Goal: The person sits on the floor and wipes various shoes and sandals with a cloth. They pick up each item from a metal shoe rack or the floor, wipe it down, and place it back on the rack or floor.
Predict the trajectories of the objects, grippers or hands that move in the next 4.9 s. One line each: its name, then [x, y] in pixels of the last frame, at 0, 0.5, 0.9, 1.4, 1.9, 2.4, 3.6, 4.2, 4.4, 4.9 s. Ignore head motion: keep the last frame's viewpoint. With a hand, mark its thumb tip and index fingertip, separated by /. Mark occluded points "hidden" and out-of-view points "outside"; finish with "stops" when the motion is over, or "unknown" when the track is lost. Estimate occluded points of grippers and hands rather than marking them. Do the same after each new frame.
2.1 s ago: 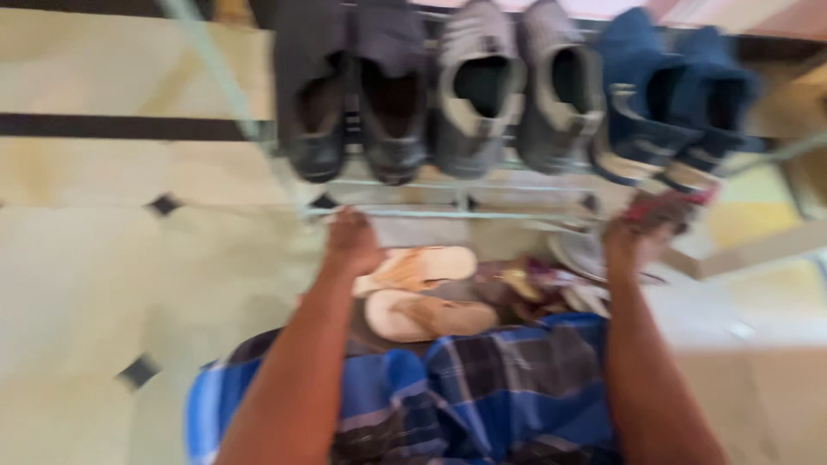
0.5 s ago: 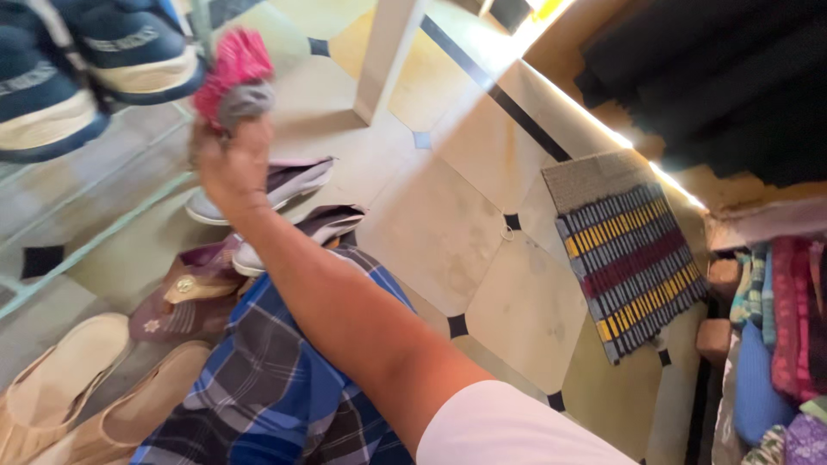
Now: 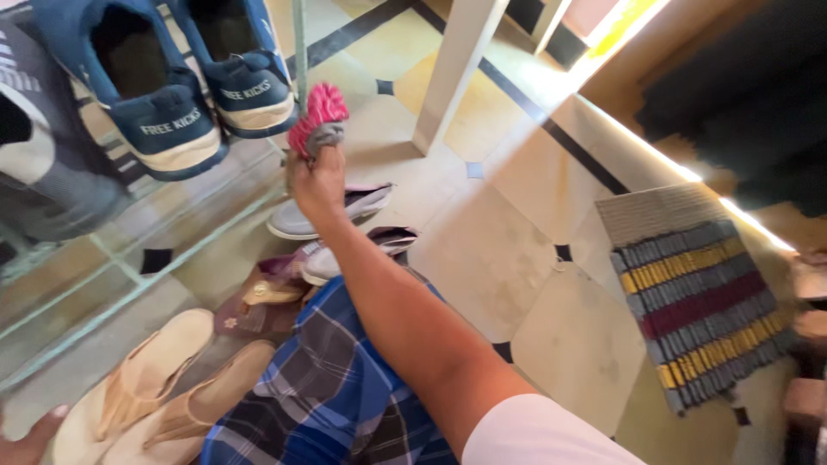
pink and grey cloth: [319, 123] [314, 82] [311, 66] outside [206, 194] [67, 270] outside [79, 217] [63, 222] outside
right hand: [294, 153]/[295, 138] [299, 120]/[307, 93] [290, 78]/[301, 74] [289, 25]/[314, 21] [232, 202]/[224, 189] [79, 312]/[66, 300] outside [110, 223]/[92, 196] [91, 235]/[64, 219] outside

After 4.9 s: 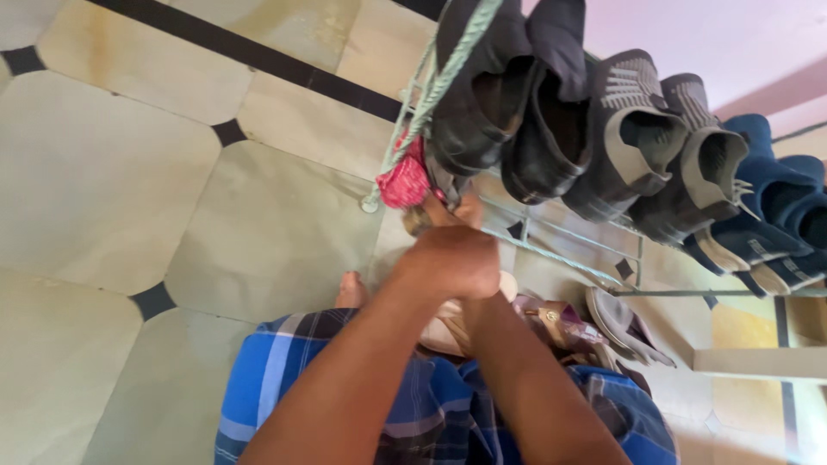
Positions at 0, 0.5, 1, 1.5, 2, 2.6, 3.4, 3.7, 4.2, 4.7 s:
pink and grey cloth: [416, 181] [389, 169] [386, 170] [392, 159] [388, 170] [506, 241] [501, 217] [503, 241] [576, 262] [592, 273]
left hand: [468, 263]/[464, 258] [358, 176]/[354, 147] [361, 178]/[369, 148] [360, 172]/[356, 152] [370, 184]/[372, 172] [446, 257]/[430, 239] [436, 266]/[420, 216] [425, 267]/[417, 228] [425, 275]/[422, 236] [425, 276]/[421, 241]
right hand: [430, 192]/[442, 179] [371, 188]/[380, 179] [351, 200]/[360, 184] [377, 178]/[381, 178] [369, 185]/[375, 174] [521, 256]/[529, 231] [505, 222]/[513, 217] [523, 267]/[515, 244] [555, 289]/[558, 270] [578, 297]/[578, 285]

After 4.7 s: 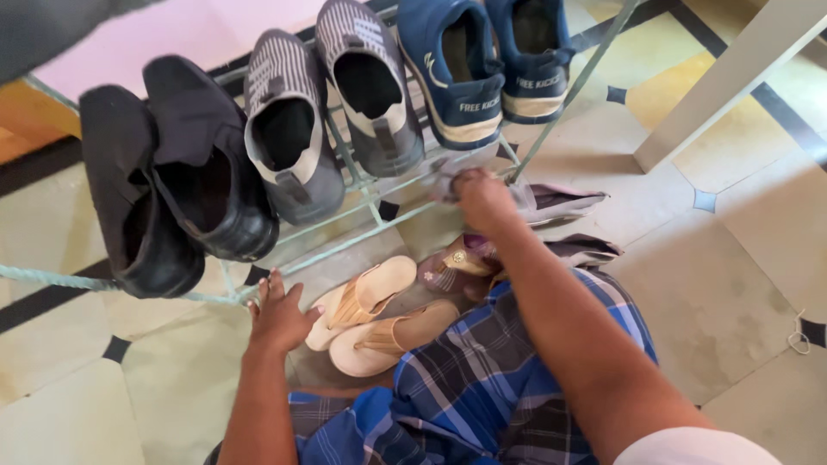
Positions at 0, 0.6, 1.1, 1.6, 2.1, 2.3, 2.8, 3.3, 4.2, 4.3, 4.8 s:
pink and grey cloth: [455, 174] [402, 178] [279, 226] [257, 256] [442, 152] [429, 164] [425, 153] [422, 144] [196, 249] [212, 236] [252, 227]
left hand: [323, 312]/[302, 286] [322, 303]/[295, 295] [328, 301]/[302, 291] [328, 295]/[301, 278] [322, 297]/[293, 283] [324, 300]/[296, 287] [325, 303]/[301, 302] [324, 301]/[300, 301] [314, 295]/[301, 274] stops
right hand: [462, 204]/[457, 193] [406, 197]/[410, 181] [307, 221]/[305, 213] [287, 238]/[270, 236] [460, 156]/[444, 144] [446, 173]/[438, 158] [477, 134]/[464, 116] [437, 141]/[430, 126] [232, 230]/[217, 218] [251, 220]/[237, 209] [366, 115]/[357, 99]

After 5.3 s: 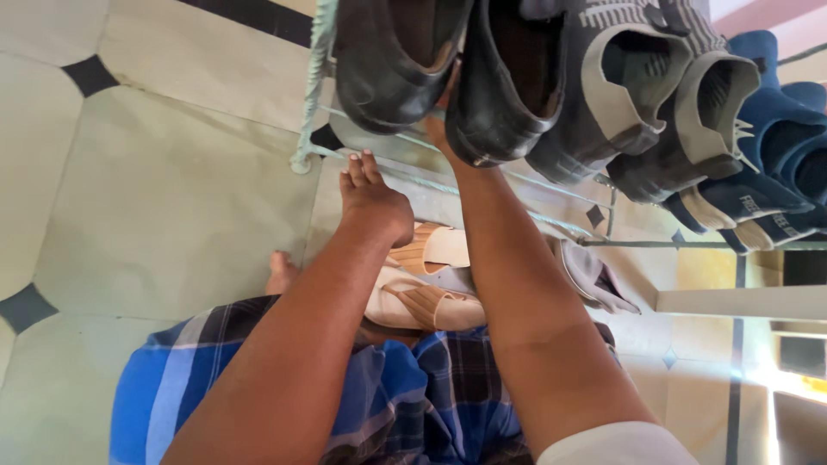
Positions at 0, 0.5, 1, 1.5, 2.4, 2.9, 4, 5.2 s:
pink and grey cloth: [415, 143] [452, 169] [530, 225] [544, 231] [562, 232] [563, 249] [541, 233] [469, 312]
beige thong sandal: [424, 248] [424, 248] [424, 248] [424, 248] [424, 248] [424, 248] [424, 248] [408, 325]
left hand: [390, 229]/[382, 206] [401, 234]/[379, 190] [392, 226]/[377, 174] [368, 232]/[373, 174] [361, 236]/[359, 170] [364, 230]/[363, 171] [377, 280]/[357, 244] [416, 302]/[408, 275]
right hand: [483, 130]/[479, 113] [484, 196]/[472, 173] [533, 257]/[533, 227] [546, 259]/[544, 237] [531, 259]/[532, 243] [558, 267]/[563, 245] [539, 261]/[552, 239] [459, 349]/[476, 329]

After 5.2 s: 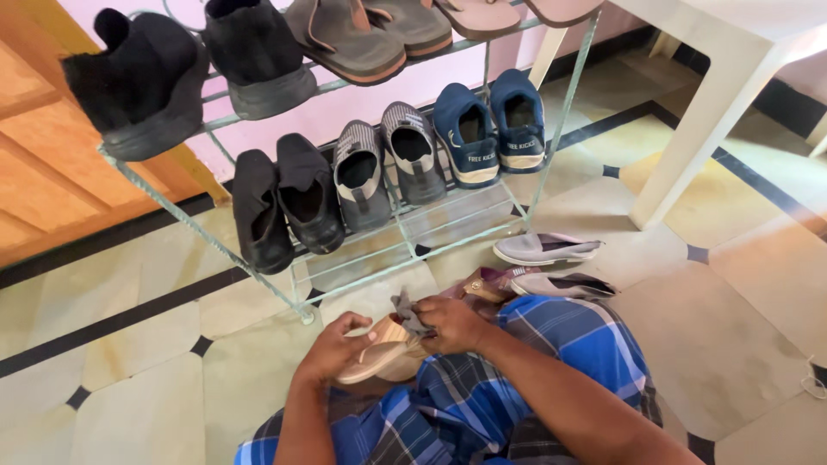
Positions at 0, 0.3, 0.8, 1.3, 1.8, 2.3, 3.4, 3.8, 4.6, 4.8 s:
pink and grey cloth: [410, 315] [426, 303] [403, 328] [402, 295] [418, 307] [394, 269] [418, 295] [416, 305] [410, 300] [405, 307]
beige thong sandal: [377, 349] [379, 300] [353, 314] [400, 339] [382, 313] [355, 272] [362, 248] stops
beige thong sandal: [404, 367] [404, 367] [404, 367] [404, 367] [404, 367] [404, 367] [387, 325] [385, 328] [369, 322] [362, 325]
left hand: [372, 333]/[367, 323] [342, 319]/[347, 300] [337, 327]/[351, 319] [375, 330]/[394, 345] [351, 306]/[380, 314] [332, 309]/[340, 304] [382, 336]/[383, 307] [379, 319]/[375, 297] [355, 331]/[367, 306] [340, 322]/[366, 308]
right hand: [425, 341]/[422, 322] [416, 335]/[417, 311] [420, 355]/[406, 343] [426, 319]/[411, 297] [408, 337]/[410, 323] [375, 275]/[381, 271] [427, 328]/[434, 296] [416, 323]/[422, 314] [402, 321]/[414, 311] [402, 321]/[414, 308]

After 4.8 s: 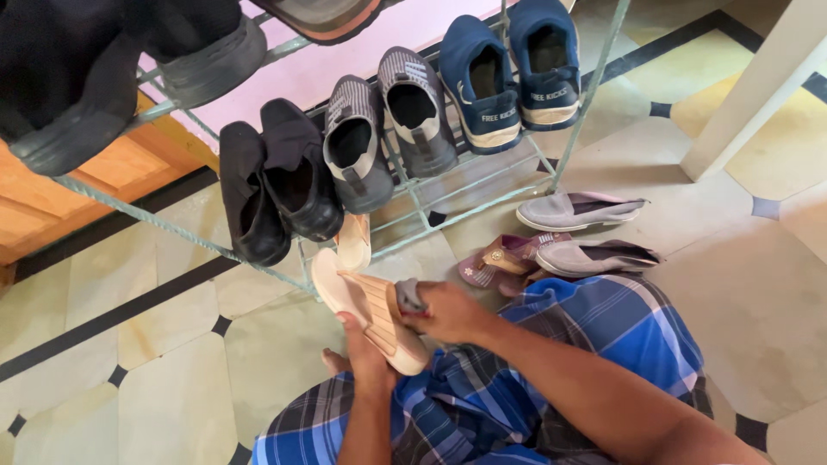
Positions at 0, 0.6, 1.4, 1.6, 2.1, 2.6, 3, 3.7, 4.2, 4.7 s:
pink and grey cloth: [410, 297] [401, 313] [409, 272] [394, 294] [421, 268] [396, 322] [405, 325] [422, 309] [408, 292] [408, 285]
beige thong sandal: [370, 311] [370, 313] [414, 337] [410, 333] [377, 313] [354, 301] [363, 303] [346, 304] [365, 319] [370, 317]
left hand: [342, 317]/[371, 295] [345, 320]/[375, 300] [374, 317]/[406, 308] [377, 318]/[400, 306] [335, 317]/[379, 289] [329, 321]/[361, 299] [340, 321]/[371, 314] [306, 320]/[353, 283] [330, 315]/[377, 289] [337, 320]/[380, 292]
right hand: [406, 314]/[419, 297] [424, 334]/[422, 319] [437, 304]/[424, 283] [438, 309]/[420, 298] [446, 299]/[439, 282] [409, 346]/[393, 323] [414, 340]/[408, 330] [436, 326]/[424, 309] [425, 324]/[408, 307] [413, 320]/[406, 300]

